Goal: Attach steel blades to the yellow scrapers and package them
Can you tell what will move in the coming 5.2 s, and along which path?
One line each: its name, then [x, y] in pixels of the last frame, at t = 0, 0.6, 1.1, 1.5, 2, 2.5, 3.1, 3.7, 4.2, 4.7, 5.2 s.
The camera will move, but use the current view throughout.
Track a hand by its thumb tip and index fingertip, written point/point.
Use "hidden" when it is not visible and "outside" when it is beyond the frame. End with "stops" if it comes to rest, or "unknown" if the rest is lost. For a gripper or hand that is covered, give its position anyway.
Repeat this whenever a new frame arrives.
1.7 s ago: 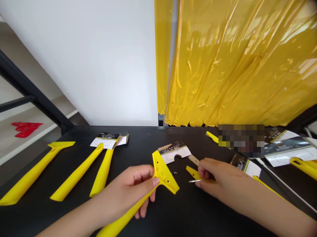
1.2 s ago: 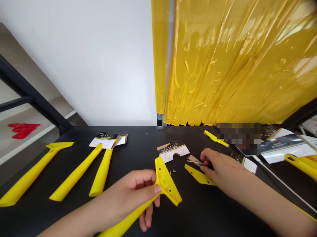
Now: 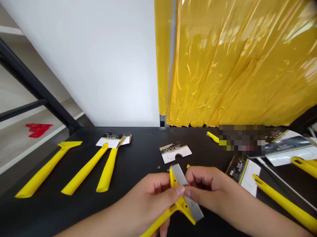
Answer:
yellow scraper handle: [162, 219] [150, 211] [142, 202] [145, 210] [157, 218] [161, 222] [132, 192] [137, 192] [137, 194] [145, 203] [145, 202]
steel blade: [188, 193] [174, 188] [167, 172] [173, 179] [179, 189] [187, 197] [153, 149] [160, 151] [163, 155] [170, 164] [165, 158]
yellow clamp plate: [188, 167] [196, 174] [196, 190] [193, 180] [180, 194] [182, 199] [151, 155] [157, 158] [160, 161] [166, 169] [162, 164]
small screwdriver: [208, 174] [206, 175] [199, 195] [209, 178] [192, 187] [194, 183] [199, 175] [184, 191] [185, 187] [194, 169] [197, 171]
left hand: [188, 185]/[186, 198] [173, 177]/[173, 188] [167, 164]/[165, 176] [171, 171]/[171, 181] [175, 178]/[180, 190] [180, 184]/[181, 197] [151, 154]/[150, 164] [154, 155]/[158, 167] [157, 159]/[161, 170] [162, 166]/[167, 172] [160, 163]/[164, 171]
right hand: [180, 192]/[194, 200] [202, 178]/[205, 177] [205, 196]/[192, 181] [187, 176]/[199, 190] [174, 192]/[186, 196] [175, 207]/[186, 199] [186, 173]/[185, 181] [187, 186]/[169, 180] [184, 179]/[178, 184] [178, 173]/[182, 181] [182, 167]/[184, 174]

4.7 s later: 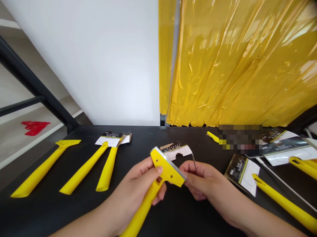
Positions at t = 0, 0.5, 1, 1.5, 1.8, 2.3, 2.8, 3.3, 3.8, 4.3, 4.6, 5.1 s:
yellow scraper handle: [147, 202] [147, 201] [148, 181] [143, 190] [139, 186] [142, 187] [153, 197] [157, 201] [157, 201] [155, 201] [147, 200] [144, 197]
steel blade: [171, 163] [167, 157] [167, 159] [176, 168] [172, 163] [178, 165] [175, 159] [172, 160] [171, 160] [169, 161] [163, 156] [159, 154]
yellow clamp plate: [167, 169] [164, 163] [162, 166] [172, 172] [169, 167] [174, 169] [172, 166] [170, 167] [169, 167] [167, 169] [161, 164] [158, 161]
small screwdriver: [195, 169] [198, 170] [198, 174] [199, 181] [202, 182] [202, 177] [206, 169] [205, 172] [204, 172] [201, 174] [199, 155] [211, 155]
left hand: [164, 165]/[169, 171] [161, 162]/[166, 170] [163, 172]/[173, 173] [164, 183]/[178, 165] [161, 180]/[176, 162] [168, 184]/[181, 166] [173, 168]/[172, 163] [172, 168]/[170, 180] [173, 169]/[173, 177] [174, 168]/[178, 179] [166, 163]/[160, 183] [163, 162]/[159, 181]
right hand: [180, 172]/[184, 181] [183, 166]/[186, 173] [180, 174]/[182, 183] [186, 176]/[184, 184] [186, 177]/[181, 183] [177, 176]/[175, 171] [183, 168]/[182, 163] [184, 165]/[180, 163] [185, 167]/[180, 162] [184, 167]/[183, 166] [196, 162]/[191, 151] [209, 150]/[210, 155]

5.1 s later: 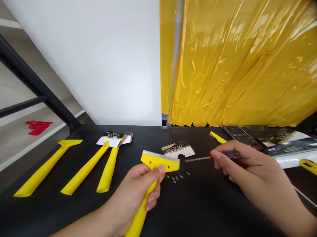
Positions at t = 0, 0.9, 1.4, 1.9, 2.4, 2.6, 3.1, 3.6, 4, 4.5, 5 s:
yellow scraper handle: [145, 201] [146, 202] [153, 207] [154, 206] [153, 205] [155, 205] [155, 205] [156, 207] [156, 208] [152, 207] [152, 206]
steel blade: [161, 155] [162, 157] [170, 165] [174, 169] [174, 169] [174, 169] [172, 166] [173, 168] [173, 168] [167, 164] [168, 164]
yellow clamp plate: [160, 163] [161, 164] [168, 173] [171, 177] [172, 177] [172, 176] [170, 174] [171, 176] [170, 175] [166, 171] [167, 171]
small screwdriver: [216, 157] [213, 164] [220, 170] [216, 172] [216, 173] [216, 178] [219, 186] [217, 185] [214, 187] [204, 186] [206, 185]
small screw: [188, 174] [189, 175] [184, 179] [180, 182] [179, 182] [180, 182] [179, 180] [180, 181] [179, 181] [174, 176] [174, 176]
left hand: [164, 164]/[160, 183] [167, 166]/[161, 183] [171, 174]/[166, 189] [175, 178]/[169, 195] [173, 179]/[168, 195] [175, 178]/[169, 194] [174, 176]/[168, 193] [175, 177]/[169, 195] [176, 178]/[169, 197] [174, 173]/[162, 191] [176, 173]/[164, 189]
right hand: [213, 152]/[215, 157] [207, 159]/[210, 169] [219, 163]/[219, 169] [216, 167]/[216, 174] [215, 166]/[215, 175] [214, 173]/[216, 181] [219, 186]/[227, 202] [215, 181]/[219, 192] [212, 189]/[214, 196] [208, 192]/[207, 196] [204, 187]/[210, 193]

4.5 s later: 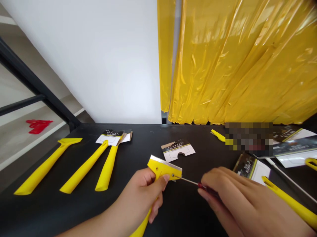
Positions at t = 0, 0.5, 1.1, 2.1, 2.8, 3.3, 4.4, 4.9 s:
yellow scraper handle: [150, 207] [150, 206] [149, 206] [150, 207] [149, 207] [147, 198] [156, 211] [155, 209]
steel blade: [166, 163] [167, 163] [167, 164] [168, 164] [168, 163] [167, 154] [186, 181] [186, 180]
yellow clamp plate: [164, 170] [165, 170] [165, 171] [166, 171] [165, 171] [165, 162] [181, 189] [180, 188]
small screwdriver: [204, 187] [206, 186] [204, 185] [204, 183] [203, 187] [215, 182] [203, 170] [203, 168]
small screw: [173, 175] [173, 175] [173, 176] [174, 177] [173, 176] [174, 167] [189, 200] [187, 198]
left hand: [173, 172]/[161, 190] [175, 173]/[163, 189] [173, 173]/[162, 190] [174, 174]/[164, 191] [175, 172]/[164, 187] [164, 162]/[164, 181] [177, 188]/[179, 195] [176, 185]/[178, 182]
right hand: [208, 193]/[207, 197] [204, 188]/[210, 194] [203, 189]/[209, 193] [204, 189]/[212, 193] [205, 189]/[206, 196] [221, 187]/[206, 172] [187, 169]/[189, 176] [186, 174]/[175, 172]

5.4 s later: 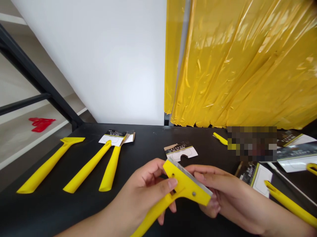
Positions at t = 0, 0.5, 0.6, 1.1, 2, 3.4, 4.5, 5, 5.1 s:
yellow scraper handle: [159, 208] [146, 190] [146, 190] [147, 191] [158, 202] [158, 199] stops
steel blade: [190, 176] [167, 148] [168, 148] [170, 149] [182, 165] [178, 163] [176, 162] stops
yellow clamp plate: [186, 184] [166, 155] [166, 156] [168, 157] [179, 172] [175, 169] stops
small screwdriver: [207, 168] [207, 165] [206, 166] [204, 164] hidden [202, 183] [202, 178] [202, 182] [202, 178]
small screw: [194, 194] [173, 160] [174, 160] [176, 163] [186, 179] [182, 175] hidden hidden hidden
small screw: [185, 177] [185, 177] [185, 177] [184, 176] hidden [170, 167] stops
left hand: [179, 177]/[178, 177] [158, 152]/[159, 163] [159, 153]/[159, 164] [162, 154]/[162, 165] [175, 168]/[173, 177] [175, 169]/[171, 175] stops
right hand: [193, 175]/[182, 180] [206, 159]/[203, 165] [205, 160]/[203, 168] [202, 158]/[202, 167] unknown

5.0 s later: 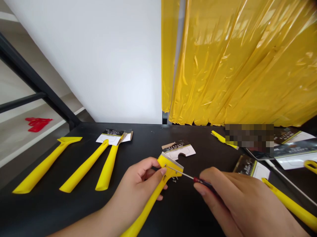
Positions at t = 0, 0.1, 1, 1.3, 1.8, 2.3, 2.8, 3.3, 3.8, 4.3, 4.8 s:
yellow scraper handle: [153, 198] [152, 198] [150, 198] [149, 199] [148, 199] [161, 210] [200, 138] [208, 134] [211, 131] [206, 138] [198, 147]
steel blade: [172, 161] [172, 160] [169, 156] [168, 155] [167, 153] [185, 176] [240, 147] [244, 141] [248, 138] [247, 137] [231, 141]
yellow clamp plate: [170, 167] [169, 166] [167, 161] [166, 161] [165, 159] [185, 188] [234, 149] [237, 143] [241, 141] [238, 146] [226, 150]
small screwdriver: [198, 180] [197, 177] [195, 177] [196, 179] [194, 181] [212, 179] [240, 137] [245, 133] [250, 132] [255, 135] [238, 138]
small screw: hidden hidden hidden hidden hidden [194, 199] [241, 160] [237, 152] [241, 148] [240, 158] [228, 161]
small screw: [165, 166] [165, 165] [163, 162] [163, 163] [162, 162] [173, 179] [226, 136] [229, 130] [234, 129] [235, 133] [220, 137]
black and white cardboard sleeve: [178, 149] [178, 149] [178, 149] [178, 149] [178, 149] [178, 149] [178, 149] [179, 148] [175, 141] [146, 147] [148, 155]
left hand: [170, 168]/[166, 173] [170, 168]/[166, 173] [168, 165]/[164, 170] [165, 167]/[165, 169] [164, 167]/[164, 172] [178, 180]/[177, 184] [184, 156]/[181, 143] [183, 157]/[180, 142] [172, 143]/[177, 145] [149, 151]/[152, 137] [150, 153]/[153, 140]
right hand: [199, 183]/[201, 186] [199, 183]/[200, 184] [201, 182]/[196, 184] [195, 178]/[203, 200] [191, 178]/[201, 203] [192, 181]/[194, 178] [227, 137]/[231, 152] [233, 133]/[235, 144] [239, 130]/[239, 141] [237, 135]/[230, 140] [223, 140]/[217, 143]

